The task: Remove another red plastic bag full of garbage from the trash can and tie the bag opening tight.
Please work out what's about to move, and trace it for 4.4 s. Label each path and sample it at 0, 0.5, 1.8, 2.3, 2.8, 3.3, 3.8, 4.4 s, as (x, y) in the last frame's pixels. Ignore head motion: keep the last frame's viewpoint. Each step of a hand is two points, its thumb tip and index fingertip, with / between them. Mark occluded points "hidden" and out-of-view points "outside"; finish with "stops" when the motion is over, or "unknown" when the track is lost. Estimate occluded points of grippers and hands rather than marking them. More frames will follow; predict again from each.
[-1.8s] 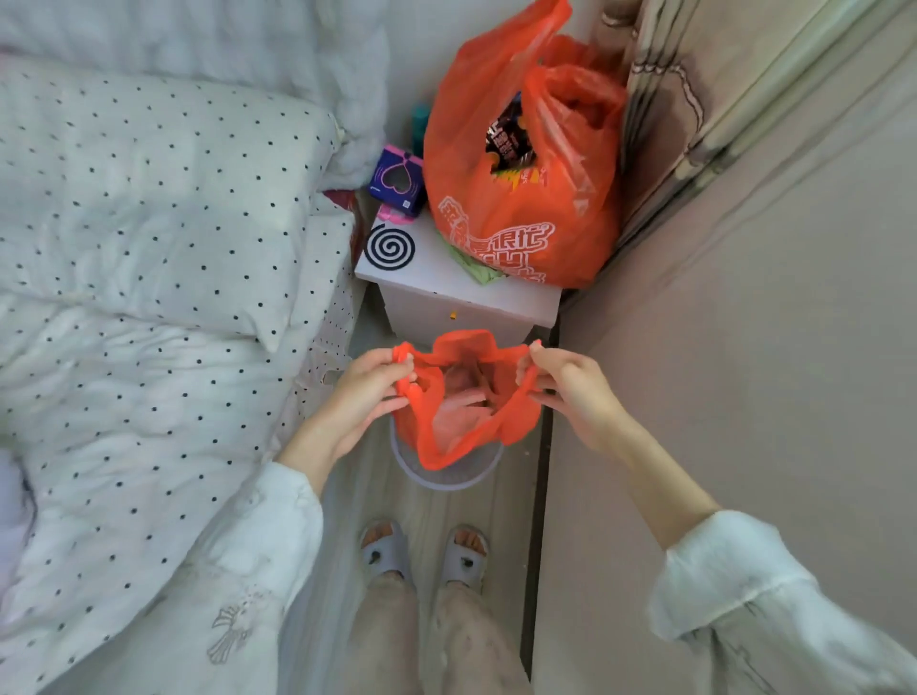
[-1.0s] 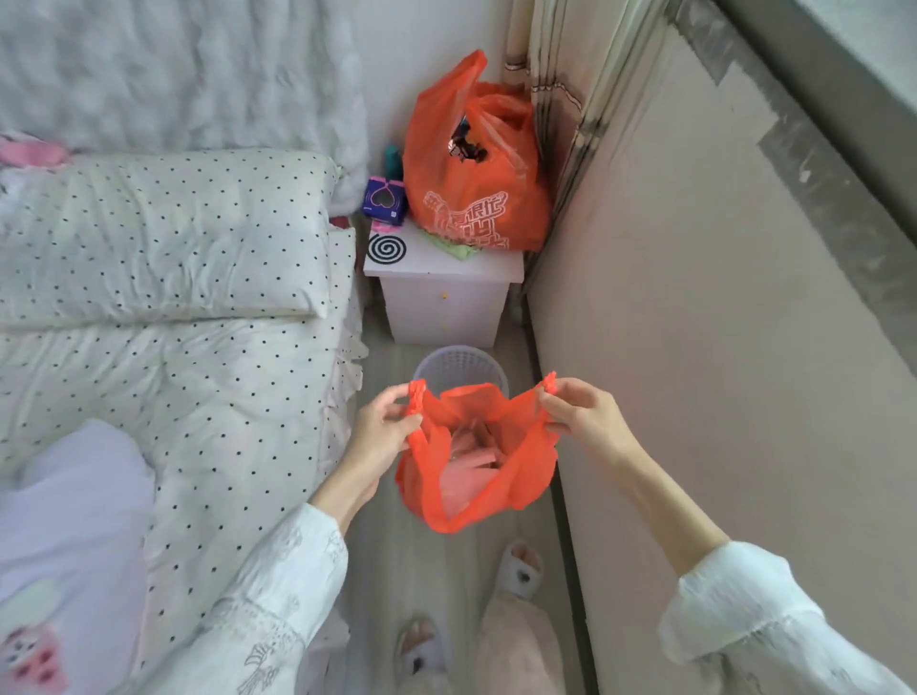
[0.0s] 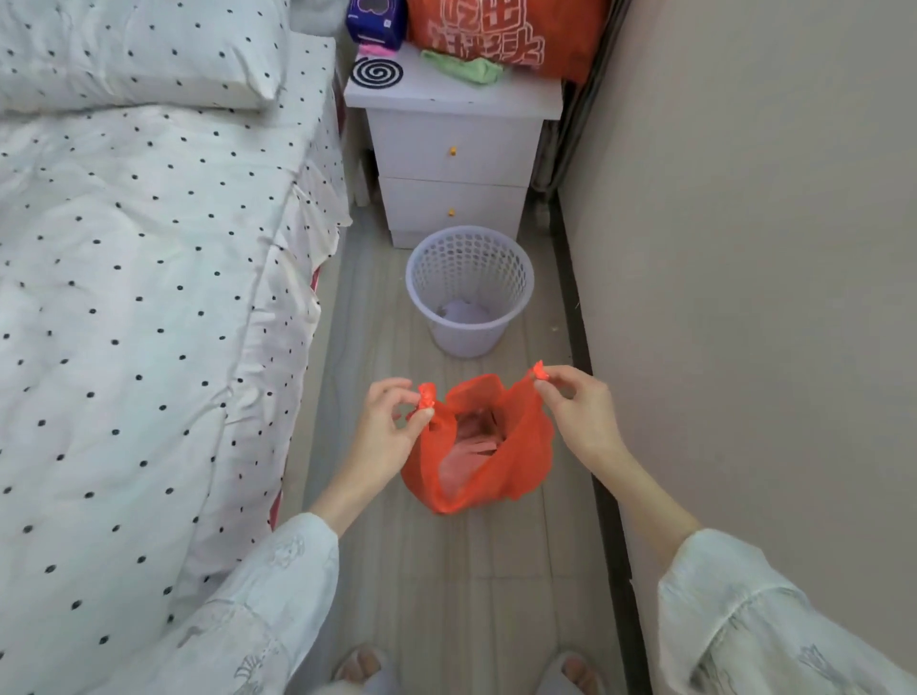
red plastic garbage bag: (477, 447) (464, 452) (466, 459) (463, 467) (464, 474) (461, 476) (455, 479) (455, 481)
left hand: (429, 413)/(429, 406) (438, 351)/(436, 329) (461, 421)/(471, 401) (426, 380)/(432, 400) (408, 383)/(415, 406) (421, 399)/(423, 405) (412, 392)/(422, 407) (432, 398)/(441, 416)
right hand: (539, 381)/(530, 372) (496, 366)/(517, 332) (524, 367)/(510, 376) (523, 382)/(507, 404) (507, 414)/(500, 418) (501, 400)/(491, 414) (496, 403)/(483, 413) (490, 413)/(488, 422)

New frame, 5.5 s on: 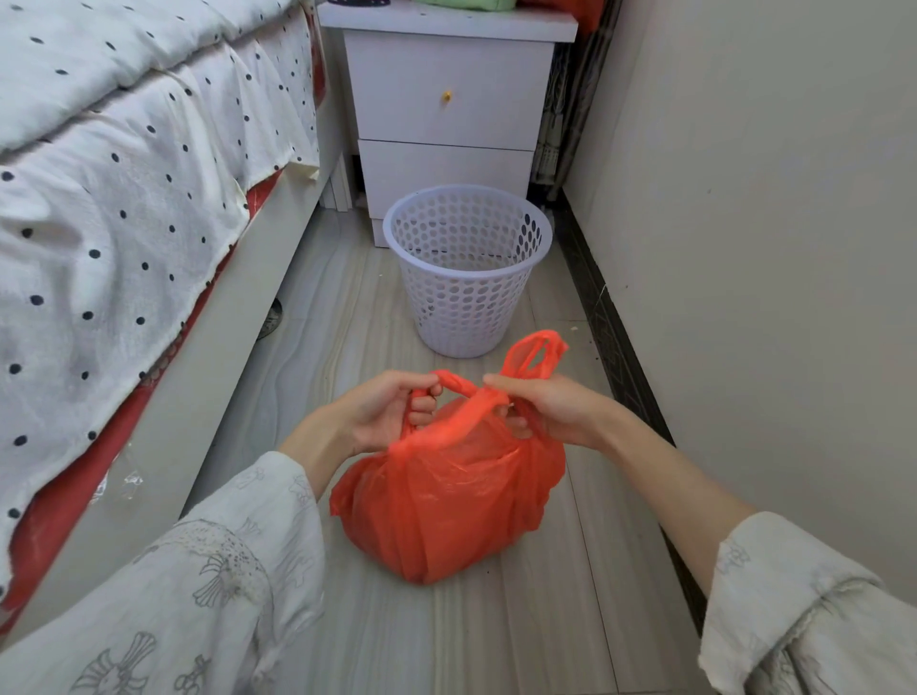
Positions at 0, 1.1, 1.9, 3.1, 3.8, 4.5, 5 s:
red plastic garbage bag: (447, 494) (455, 502) (456, 489) (504, 498) (507, 518) (500, 509) (481, 479)
left hand: (444, 385)/(440, 390) (463, 414)/(496, 421) (424, 329)/(431, 348) (357, 365)/(359, 368) (383, 344)/(380, 358) (350, 310)/(370, 307) (330, 340)/(327, 348)
right hand: (479, 379)/(495, 401) (492, 365)/(496, 373) (500, 332)/(493, 344) (654, 407)/(639, 418) (591, 408)/(597, 420) (584, 416)/(562, 401) (566, 412)/(553, 391)

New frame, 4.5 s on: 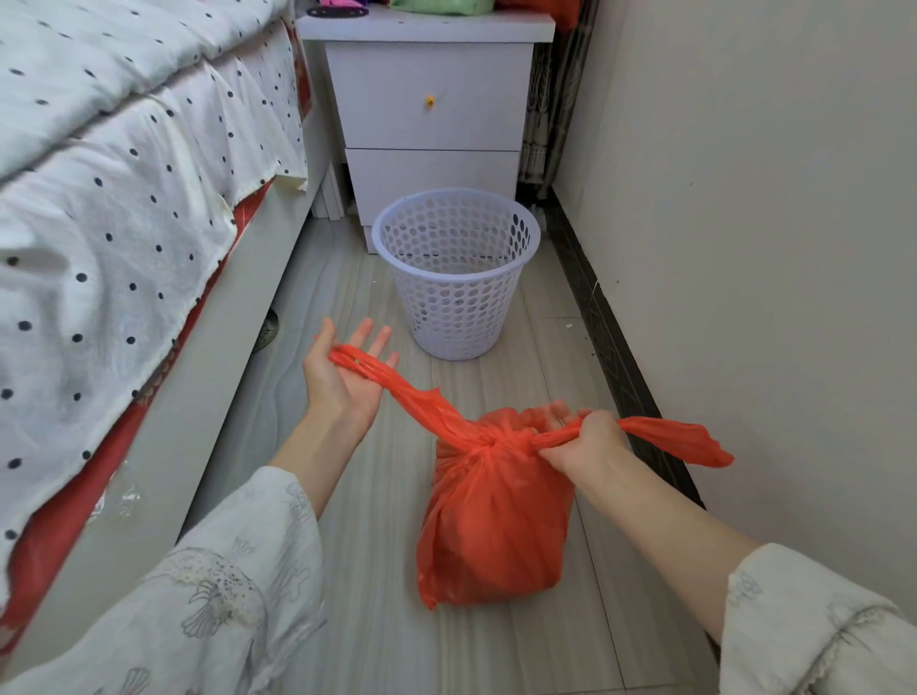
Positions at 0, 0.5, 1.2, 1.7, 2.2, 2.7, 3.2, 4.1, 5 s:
red plastic garbage bag: (496, 509) (476, 480) (460, 470) (450, 482) (479, 489) (466, 496) (448, 509) (498, 496) (492, 525)
left hand: (338, 319)/(359, 315) (321, 349)/(319, 358) (325, 360)/(350, 366) (387, 349)/(402, 374) (410, 349)/(415, 378) (453, 342)/(461, 354) (455, 367)/(438, 330) (507, 459)/(474, 478) (489, 446)/(492, 450)
right hand: (577, 413)/(555, 399) (559, 409)/(543, 389) (525, 399)/(518, 382) (574, 389)/(565, 391) (541, 383)/(549, 392) (485, 409)/(482, 423) (458, 420)/(465, 440) (515, 397)/(513, 421) (492, 438)/(496, 441)

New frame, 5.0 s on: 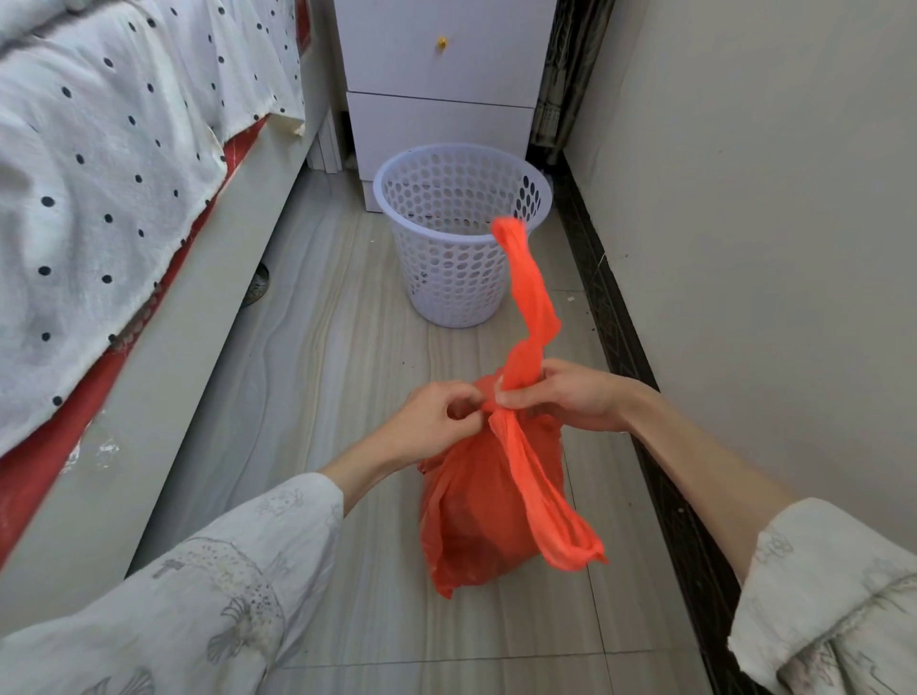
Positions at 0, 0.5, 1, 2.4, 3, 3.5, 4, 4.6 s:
red plastic garbage bag: (490, 494) (470, 497) (488, 490) (526, 480) (512, 425) hidden hidden hidden
left hand: (490, 415)/(493, 419) (485, 408)/(483, 410) (479, 420)/(475, 403) (524, 444)/(507, 450) (470, 432)/(466, 435) (88, 385)/(163, 433) unknown
right hand: (495, 407)/(500, 409) (494, 390)/(494, 382) (500, 402)/(490, 399) (552, 370)/(555, 382) (551, 375)/(548, 390) (494, 40)/(569, 215) unknown

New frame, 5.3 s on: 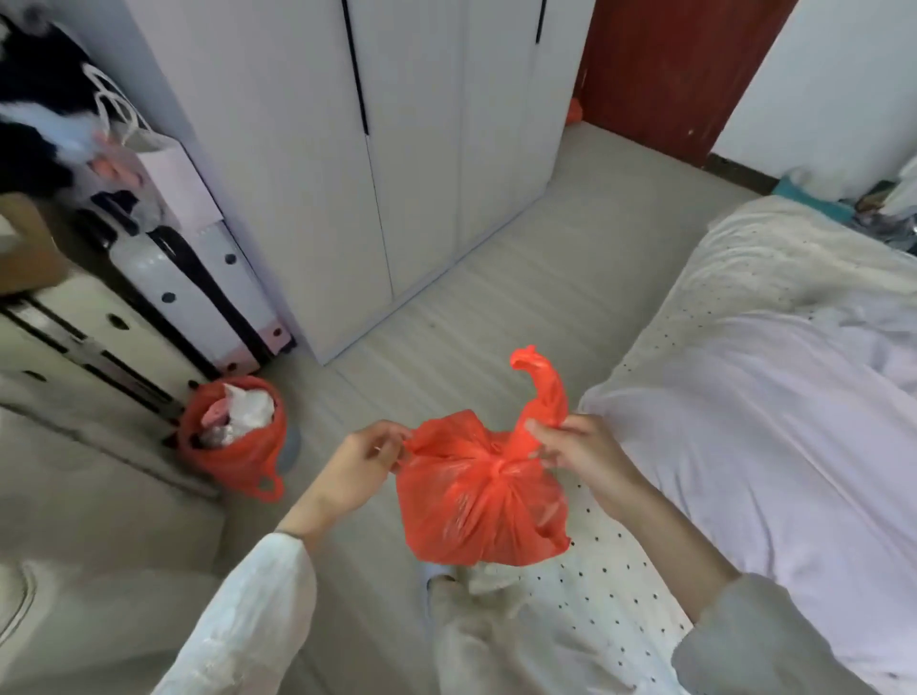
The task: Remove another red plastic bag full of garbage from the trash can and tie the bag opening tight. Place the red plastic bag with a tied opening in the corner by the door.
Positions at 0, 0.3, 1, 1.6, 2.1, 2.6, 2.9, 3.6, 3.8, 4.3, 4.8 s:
red plastic garbage bag: (481, 490) (469, 323) (538, 108) (634, 53) (667, 33) (661, 18) (637, 15) (561, 62) (545, 91) (542, 98) (543, 99)
left hand: (396, 434)/(414, 435) (393, 282)/(408, 287) (496, 54)/(504, 57) (598, 18)/(605, 18) (637, 8)/(645, 5) outside outside (560, 50)/(564, 48) (550, 71)/(553, 70) (552, 85)/(554, 87) (587, 43)/(586, 42)
right hand: (523, 424)/(529, 437) (489, 254)/(493, 263) (576, 56)/(571, 56) (657, 6)/(654, 15) outside/(681, 2) outside outside (569, 45)/(569, 43) (552, 72)/(551, 75) (552, 82)/(552, 81) (572, 24)/(573, 23)

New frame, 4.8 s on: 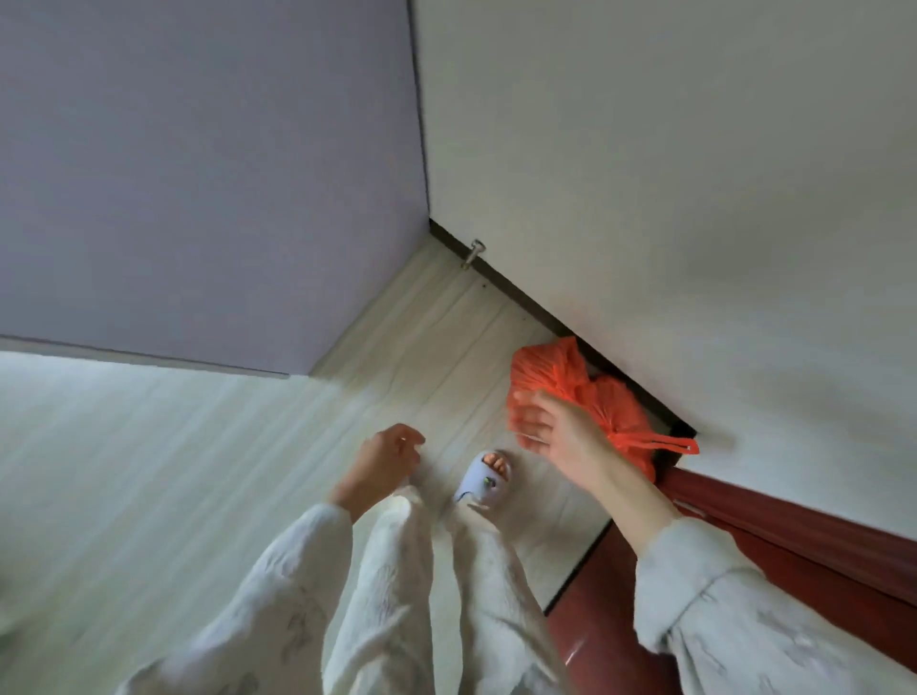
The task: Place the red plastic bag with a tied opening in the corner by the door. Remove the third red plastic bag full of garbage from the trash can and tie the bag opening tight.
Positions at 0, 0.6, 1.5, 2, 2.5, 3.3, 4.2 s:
left hand: (403, 448)/(422, 449) outside outside outside outside outside outside
right hand: (532, 394)/(515, 398) outside outside outside outside outside outside

